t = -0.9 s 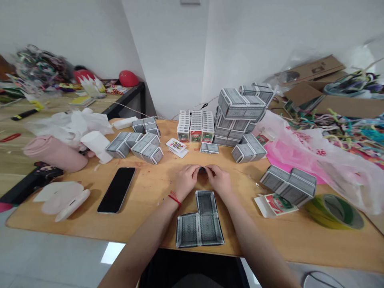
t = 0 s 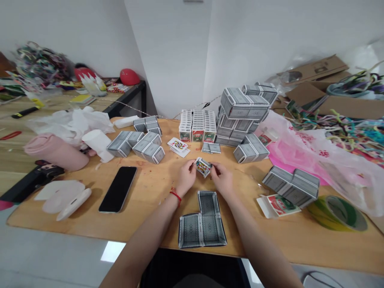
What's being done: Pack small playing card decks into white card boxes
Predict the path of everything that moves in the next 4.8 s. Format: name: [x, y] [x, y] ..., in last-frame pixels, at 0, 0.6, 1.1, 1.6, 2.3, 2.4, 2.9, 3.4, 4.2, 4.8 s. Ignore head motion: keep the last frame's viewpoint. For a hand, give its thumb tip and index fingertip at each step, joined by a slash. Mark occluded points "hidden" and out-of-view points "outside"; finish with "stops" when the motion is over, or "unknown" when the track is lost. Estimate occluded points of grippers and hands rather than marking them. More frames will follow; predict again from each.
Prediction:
left hand: [196, 165]/[199, 161] [203, 172]/[206, 164] [202, 172]/[208, 169] [201, 170]/[203, 168] [199, 174]/[206, 171] [199, 175]/[206, 171] [202, 172]/[204, 171] [199, 175]/[206, 165] [199, 174]/[205, 166] [199, 171]/[203, 166]
right hand: [212, 168]/[209, 165] [209, 167]/[208, 168] [209, 168]/[208, 167] [208, 169]/[206, 168] [213, 171]/[207, 170] [214, 172]/[207, 169] [211, 171]/[207, 171] [213, 170]/[210, 168] [207, 171]/[203, 171] [207, 168]/[205, 170]

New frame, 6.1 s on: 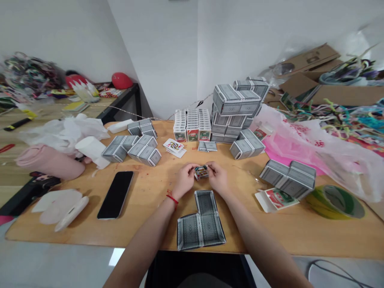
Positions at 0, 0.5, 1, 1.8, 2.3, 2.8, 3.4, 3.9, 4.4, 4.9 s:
folded playing card piece: [201, 172] [203, 170] [200, 171] [198, 170] [199, 171] [201, 171] [202, 172] [201, 169] stops
left hand: [195, 170]/[200, 168] [196, 168]/[199, 166] [193, 169]/[196, 167] [191, 166]/[191, 164] [194, 168]/[196, 165] [194, 167]/[196, 167] [197, 172]/[200, 167] [194, 168]/[197, 163] [200, 172]/[201, 167] [204, 175]/[201, 174]
right hand: [207, 168]/[205, 168] [209, 165]/[207, 166] [204, 169]/[203, 169] [201, 171]/[204, 162] [206, 170]/[201, 167] [205, 165]/[201, 168] [203, 167]/[202, 168] [205, 166]/[205, 164] [210, 161]/[208, 161] [204, 167]/[204, 166]

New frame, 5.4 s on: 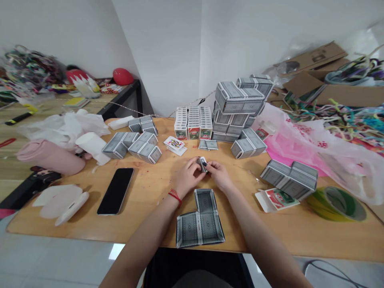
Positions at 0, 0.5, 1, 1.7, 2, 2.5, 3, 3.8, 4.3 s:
left hand: [204, 173]/[201, 172] [205, 177]/[201, 175] [205, 176]/[201, 175] [197, 164]/[194, 167] [196, 164]/[197, 163] [198, 169]/[198, 166] [206, 176]/[206, 169] [205, 178]/[204, 171] [205, 178]/[203, 173]
right hand: [206, 166]/[206, 168] [211, 161]/[212, 165] [212, 162]/[209, 159] [203, 174]/[199, 162] [202, 173]/[197, 160] [204, 168]/[199, 159] [205, 167]/[200, 157] stops

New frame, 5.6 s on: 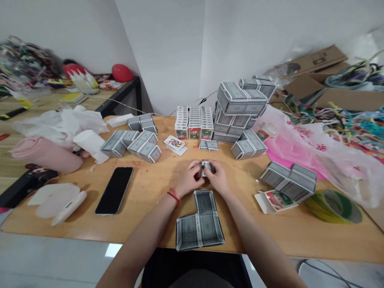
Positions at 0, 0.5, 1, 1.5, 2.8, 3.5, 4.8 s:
left hand: [201, 179]/[200, 179] [201, 178]/[200, 178] [202, 177]/[199, 178] [208, 181]/[203, 179] [204, 175]/[199, 169] [204, 176]/[201, 175] [198, 172]/[201, 173]

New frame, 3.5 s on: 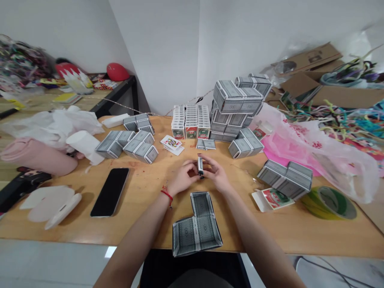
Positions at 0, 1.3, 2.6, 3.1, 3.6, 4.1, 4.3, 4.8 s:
left hand: [201, 176]/[197, 175] [195, 172]/[197, 172] [194, 171]/[198, 171] [196, 172]/[198, 172] [196, 172]/[200, 172] [197, 172]/[205, 161] [197, 172]/[204, 161] [196, 171]/[199, 158]
right hand: [202, 173]/[201, 156] [204, 166]/[201, 164] [203, 165]/[202, 169] [203, 165]/[205, 170] [203, 167]/[207, 172] [207, 164]/[204, 164] [206, 165]/[203, 165] [200, 170]/[197, 167]

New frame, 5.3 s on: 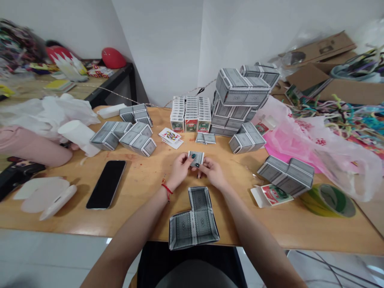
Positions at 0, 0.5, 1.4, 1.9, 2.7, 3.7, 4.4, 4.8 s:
folded playing card piece: [196, 159] [198, 162] [196, 156] [196, 156] [198, 158] [193, 148] stops
left hand: [194, 157]/[193, 160] [195, 157]/[195, 163] [192, 144]/[193, 154] [190, 147]/[192, 156] [192, 148]/[191, 157] [187, 152]/[187, 144] [195, 156]/[195, 143] [189, 151]/[189, 142]
right hand: [197, 165]/[198, 165] [203, 156]/[201, 162] [202, 149]/[199, 155] [204, 144]/[215, 139] [200, 142]/[208, 134] [202, 144]/[210, 132] [208, 146]/[214, 138] [206, 151]/[212, 150]

